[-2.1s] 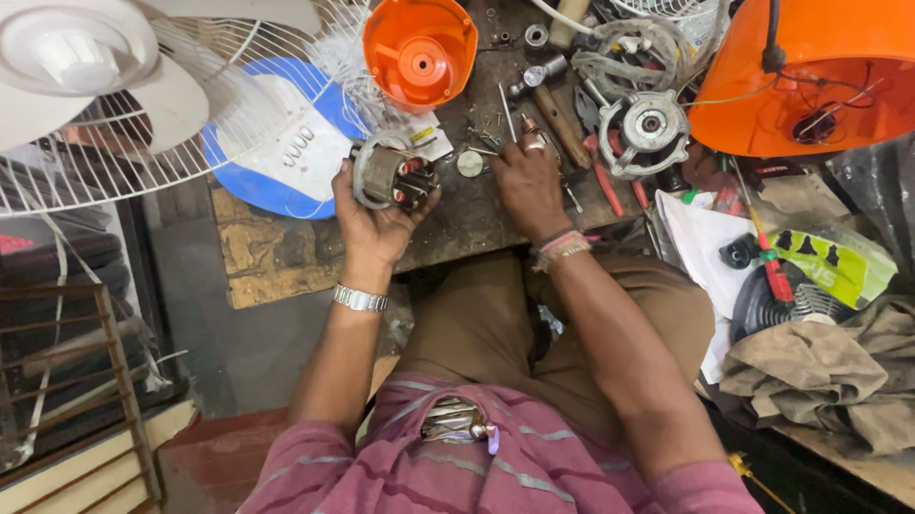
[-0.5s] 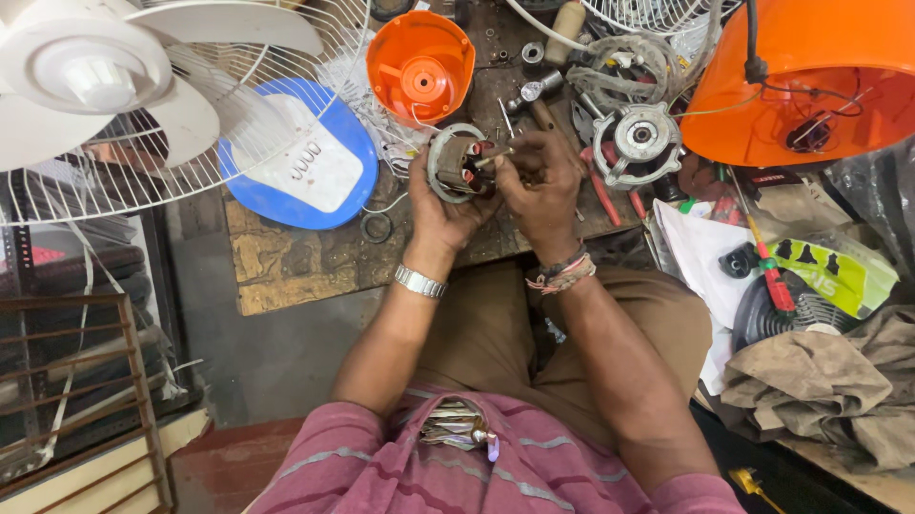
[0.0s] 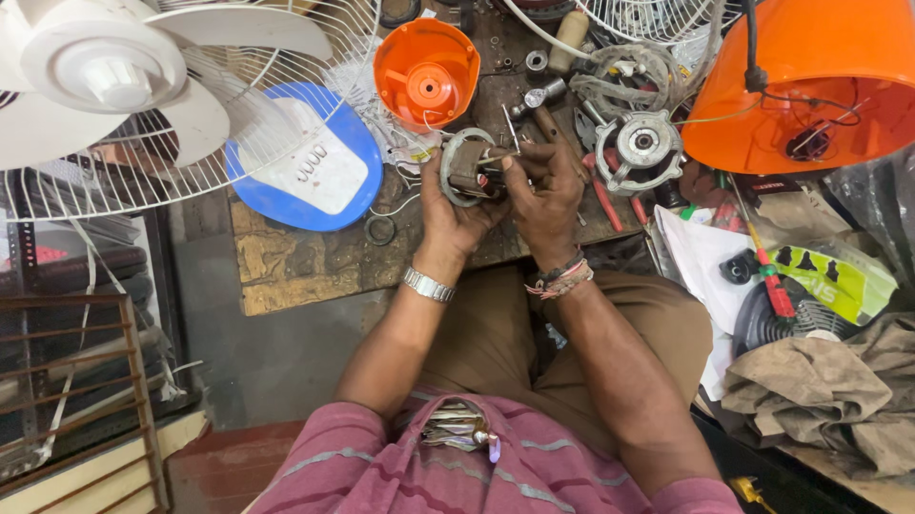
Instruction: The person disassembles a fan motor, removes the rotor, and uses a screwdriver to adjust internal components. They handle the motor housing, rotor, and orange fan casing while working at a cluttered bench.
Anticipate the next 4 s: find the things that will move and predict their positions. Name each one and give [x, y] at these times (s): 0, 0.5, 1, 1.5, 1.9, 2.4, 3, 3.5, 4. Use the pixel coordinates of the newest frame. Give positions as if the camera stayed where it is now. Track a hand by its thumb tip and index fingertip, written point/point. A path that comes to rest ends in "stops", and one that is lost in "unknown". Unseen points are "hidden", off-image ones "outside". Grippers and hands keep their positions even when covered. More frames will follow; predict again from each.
left hand: [431, 153]/[483, 147] [429, 147]/[466, 143] [429, 149]/[458, 146] [435, 150]/[457, 150] [442, 156]/[463, 154] [436, 154]/[461, 150] stops
right hand: [508, 160]/[522, 151] [495, 174]/[491, 154] [487, 177]/[506, 179] [478, 184]/[496, 188] [477, 183]/[496, 188] [479, 182]/[499, 194] [465, 195]/[502, 169] [475, 191]/[500, 170] [482, 177]/[500, 170]

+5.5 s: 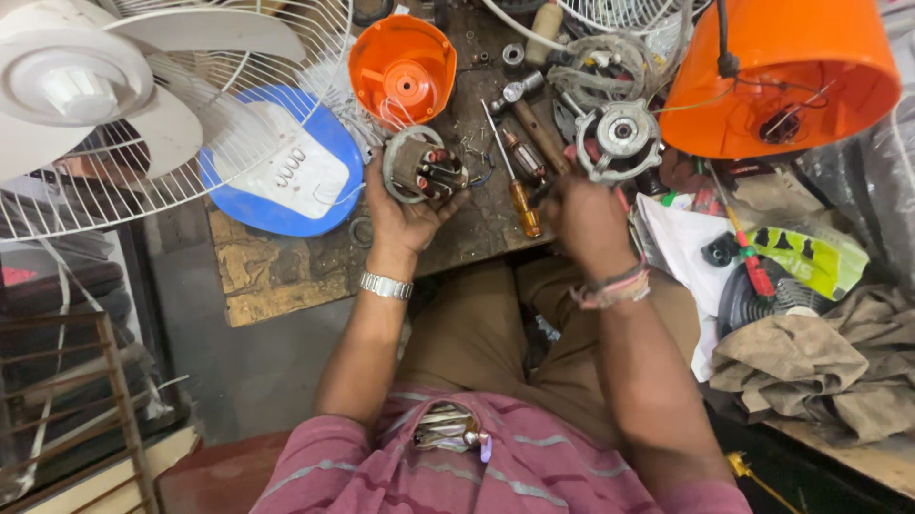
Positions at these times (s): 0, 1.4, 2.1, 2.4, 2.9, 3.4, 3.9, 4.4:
motor stator with grey metal housing: [422, 166] [407, 148] [410, 148] [413, 169] [416, 167] [406, 171] [416, 177] [416, 178]
amber-handled screwdriver: [513, 177] [571, 145] [554, 152] [546, 166] [531, 171] [523, 173] [541, 176] [540, 171]
left hand: [374, 155]/[424, 145] [358, 145]/[400, 126] [364, 147]/[404, 130] [368, 168]/[408, 149] [370, 166]/[407, 148] [362, 171]/[411, 150] [368, 179]/[418, 162] [371, 174]/[410, 154]
right hand: [547, 207]/[555, 197] [622, 144]/[657, 110] [612, 145]/[644, 109] [580, 155]/[624, 111] [558, 174]/[594, 125] [542, 177]/[591, 133] [569, 188]/[608, 138] [569, 173]/[613, 130]

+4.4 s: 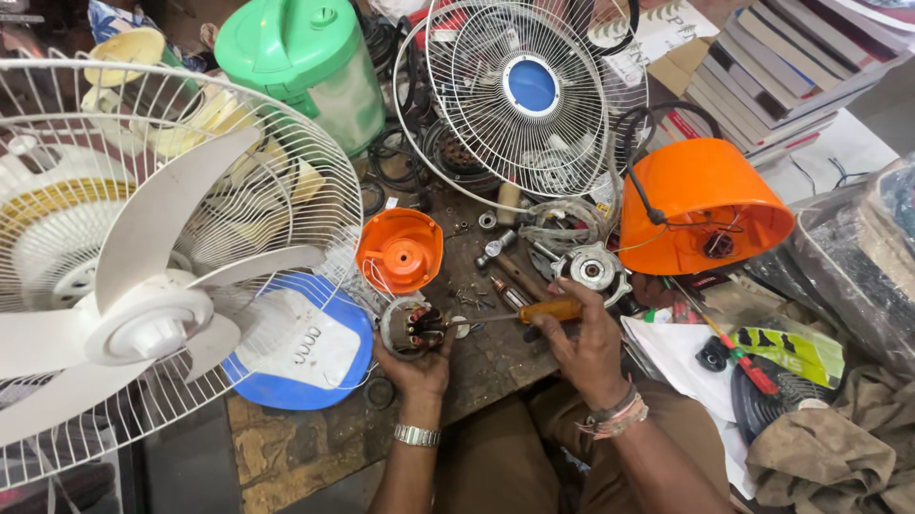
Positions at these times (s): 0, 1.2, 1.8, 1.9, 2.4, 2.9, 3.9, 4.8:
right hand: [541, 313]/[567, 279] [539, 310]/[557, 272] stops

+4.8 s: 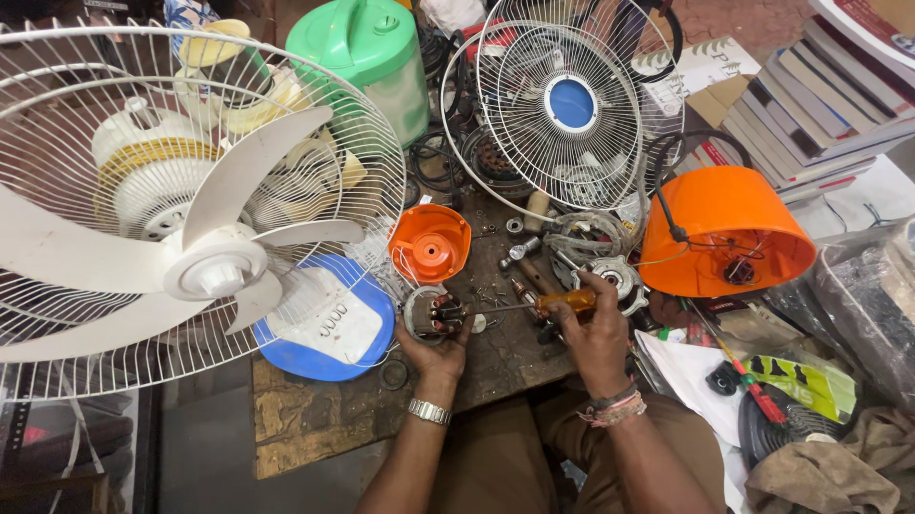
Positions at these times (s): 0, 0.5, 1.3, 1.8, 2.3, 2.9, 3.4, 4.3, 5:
right hand: [560, 300]/[586, 272] [555, 305]/[577, 267] [557, 300]/[581, 273] [557, 306]/[577, 266] [551, 299]/[582, 269] [552, 298]/[583, 268] [553, 300]/[572, 258] [552, 300]/[575, 258] [554, 303]/[575, 267]

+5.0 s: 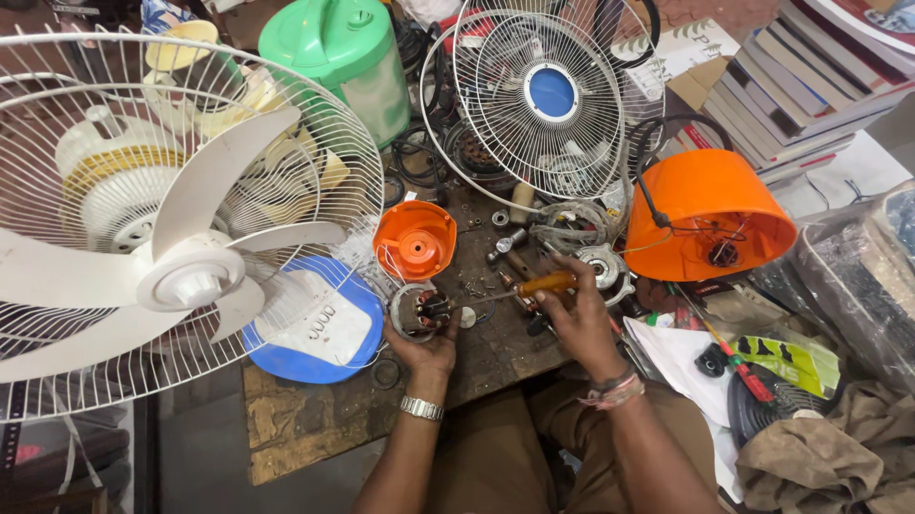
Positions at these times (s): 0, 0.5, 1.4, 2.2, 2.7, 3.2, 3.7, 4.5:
right hand: [541, 295]/[560, 259] [539, 286]/[562, 256] [559, 282]/[589, 252] [548, 281]/[577, 250] [548, 281]/[572, 239] [555, 266]/[582, 238] [549, 279]/[575, 238] [551, 269]/[581, 239]

